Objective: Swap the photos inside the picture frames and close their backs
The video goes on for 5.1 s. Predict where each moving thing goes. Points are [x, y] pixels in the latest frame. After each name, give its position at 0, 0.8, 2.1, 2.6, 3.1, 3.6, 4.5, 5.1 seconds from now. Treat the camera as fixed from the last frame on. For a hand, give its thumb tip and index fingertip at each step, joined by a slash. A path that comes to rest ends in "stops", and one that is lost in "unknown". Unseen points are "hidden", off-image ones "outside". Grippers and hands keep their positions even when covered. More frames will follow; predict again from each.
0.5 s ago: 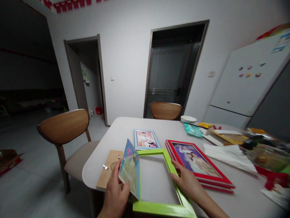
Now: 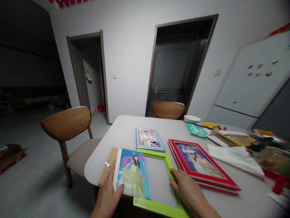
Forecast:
brown backing board of the green frame: [110, 167] [110, 167] [110, 167] [110, 167] [119, 169] [123, 158] [153, 173] [152, 174]
photo of woman in yellow dress with cream backing card: [132, 173] [135, 172] [160, 173] [155, 174] [157, 174] [157, 174] hidden hidden
left hand: [119, 184]/[115, 165] [123, 197]/[127, 173] [149, 198]/[147, 173] [152, 203]/[153, 182] [111, 188]/[112, 170] [124, 179]/[120, 162] [151, 208]/[150, 195] [150, 208]/[148, 192]
right hand: [172, 177]/[169, 170] [144, 170]/[138, 164] unknown

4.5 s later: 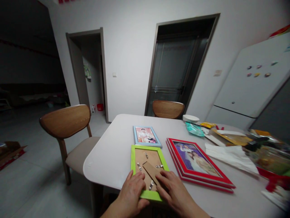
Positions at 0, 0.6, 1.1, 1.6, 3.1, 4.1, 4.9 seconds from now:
brown backing board of the green frame: [150, 171] [149, 172] [149, 172] [149, 172] [150, 171] [152, 175] [153, 176]
left hand: [147, 205]/[147, 193] [147, 205]/[145, 190] [146, 204]/[145, 186] [145, 201]/[145, 181] [144, 201]/[144, 186] stops
right hand: [158, 185]/[154, 179] [160, 170]/[155, 169] [160, 165]/[158, 170] [160, 168]/[158, 172] [157, 179]/[152, 178] [155, 159]/[152, 158] [146, 151]/[148, 148]

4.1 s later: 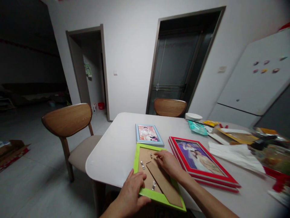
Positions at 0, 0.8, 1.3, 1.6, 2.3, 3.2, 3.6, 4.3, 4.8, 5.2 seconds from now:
lime green picture frame: [155, 174] [157, 175] [155, 172] [155, 173] [159, 151] [205, 151] [199, 152] [200, 157] stops
photo of woman in yellow dress with cream backing card: hidden hidden hidden hidden hidden [204, 151] [199, 151] [199, 155] stops
light blue picture frame: [149, 134] [149, 134] [149, 134] [149, 134] [149, 134] [149, 134] [149, 134] [151, 133] [154, 162] [161, 153]
pink portrait photo with cream backing card: [148, 134] [148, 134] [148, 134] [148, 134] [148, 134] [148, 134] [148, 134] [149, 132] [150, 160] [151, 148]
left hand: [148, 203]/[148, 184] [149, 207]/[149, 185] [150, 206]/[149, 183] [150, 205]/[149, 184] [164, 175]/[161, 170] [208, 161]/[197, 150] [202, 172]/[186, 152] [154, 149]/[152, 140] [159, 199]/[157, 176] [157, 174]/[158, 159]
right hand: [158, 158]/[154, 157] [149, 149]/[151, 147] [144, 163]/[144, 167] [142, 166]/[142, 171] [170, 166]/[159, 166] [222, 154]/[220, 150] [219, 158]/[216, 150] [166, 170]/[160, 161] [168, 166]/[168, 157] [175, 163]/[172, 153]

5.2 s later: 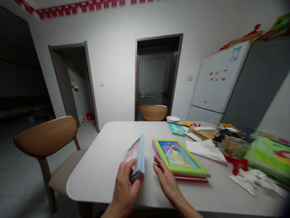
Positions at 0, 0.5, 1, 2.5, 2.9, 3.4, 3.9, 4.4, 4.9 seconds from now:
light blue picture frame: [135, 159] [131, 174] [130, 177] [130, 177] [130, 177] [130, 177] [130, 177] [134, 176] [134, 175]
brown backing board of the blue frame: hidden [132, 172] [134, 176] [134, 176] [134, 176] [135, 175] [112, 167] [98, 176] [86, 174]
pink portrait photo with cream backing card: [133, 155] hidden hidden hidden hidden hidden [138, 178] [138, 178] [136, 168]
left hand: [137, 180]/[137, 165] [120, 192]/[115, 176] [125, 190]/[121, 173] [122, 186]/[122, 171] [122, 186]/[122, 171] [125, 183]/[122, 170] [104, 169]/[106, 173] [90, 181]/[91, 174] [141, 189]/[140, 169]
right hand: [153, 166]/[152, 157] [142, 182]/[138, 174] [147, 171]/[144, 172] [134, 161]/[133, 156] [138, 192]/[135, 192] [141, 179]/[137, 172] [140, 170]/[139, 163] [153, 174]/[153, 163] [146, 162]/[150, 151]

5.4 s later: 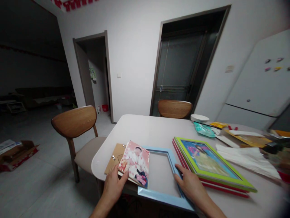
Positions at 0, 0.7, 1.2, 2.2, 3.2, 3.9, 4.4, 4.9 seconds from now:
brown backing board of the blue frame: [116, 159] [116, 159] [116, 159] [116, 159] [116, 159] [124, 155] [155, 168] [153, 166]
pink portrait photo with cream backing card: [135, 163] [138, 165] [135, 152] [159, 172] [155, 171] [159, 169] hidden hidden
left hand: [127, 171]/[125, 164] [129, 188]/[137, 168] [131, 162]/[133, 155] [155, 204]/[154, 182] [137, 191]/[140, 176] [118, 173]/[119, 162] [154, 189]/[153, 176] [154, 198]/[152, 184]
right hand: [176, 173]/[174, 164] [148, 168]/[143, 159] [150, 157]/[146, 156] [162, 160]/[165, 160] [154, 164]/[155, 162] [134, 169]/[129, 156] [170, 182]/[165, 174] [165, 172]/[160, 168]

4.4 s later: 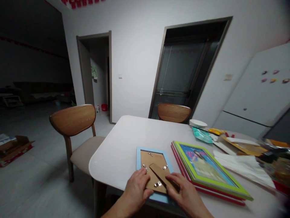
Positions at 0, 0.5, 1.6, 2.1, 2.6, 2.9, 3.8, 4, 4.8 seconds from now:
light blue picture frame: [155, 174] [155, 174] [158, 174] [155, 171] [153, 171] [153, 171] [154, 173] [151, 158] [208, 153]
brown backing board of the blue frame: [155, 171] [151, 168] [155, 173] [153, 168] [152, 168] [152, 168] [153, 172] [151, 157] hidden
left hand: [152, 193]/[152, 178] [152, 201]/[150, 187] [149, 199]/[149, 177] [148, 198]/[148, 178] [146, 198]/[146, 177] [146, 198]/[146, 178] [150, 205]/[152, 188] [150, 183]/[151, 178] [207, 170]/[195, 156]
right hand: [169, 185]/[164, 177] [163, 176]/[159, 171] [168, 171]/[166, 173] [155, 191]/[151, 189] [143, 166]/[142, 170] [142, 170]/[142, 172] [155, 146]/[154, 149] [171, 153]/[166, 154] unknown

